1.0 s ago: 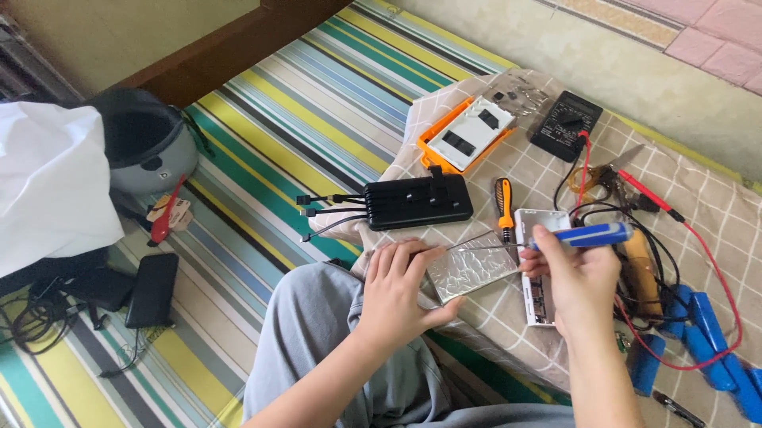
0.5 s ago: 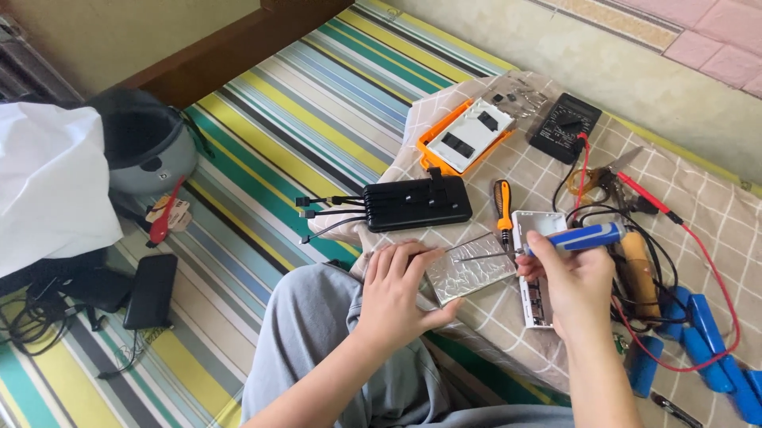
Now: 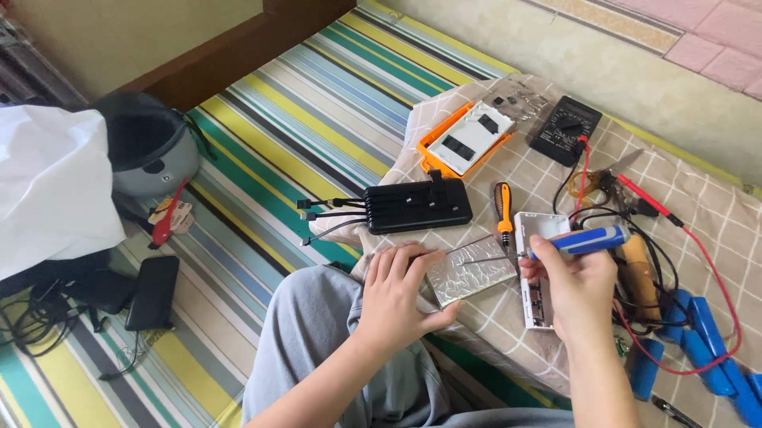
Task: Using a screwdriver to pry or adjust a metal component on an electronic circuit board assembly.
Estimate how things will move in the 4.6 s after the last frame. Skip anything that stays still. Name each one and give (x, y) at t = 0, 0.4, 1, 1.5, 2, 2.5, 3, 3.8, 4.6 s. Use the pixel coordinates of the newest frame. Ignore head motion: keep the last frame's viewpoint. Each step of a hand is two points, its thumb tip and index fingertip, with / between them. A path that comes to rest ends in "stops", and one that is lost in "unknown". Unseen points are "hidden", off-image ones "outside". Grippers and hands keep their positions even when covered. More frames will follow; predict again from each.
blue-handled screwdriver: (569, 244) (571, 242) (577, 240) (573, 246) (559, 249) (569, 248) (556, 251) (558, 256) (506, 294)
right hand: (539, 241)/(542, 246) (541, 239)/(546, 244) (546, 237)/(555, 241) (543, 241)/(549, 245) (524, 250)/(533, 252) (530, 248)/(540, 251) (524, 254)/(533, 255) (522, 263)/(537, 259) (502, 282)/(492, 256)

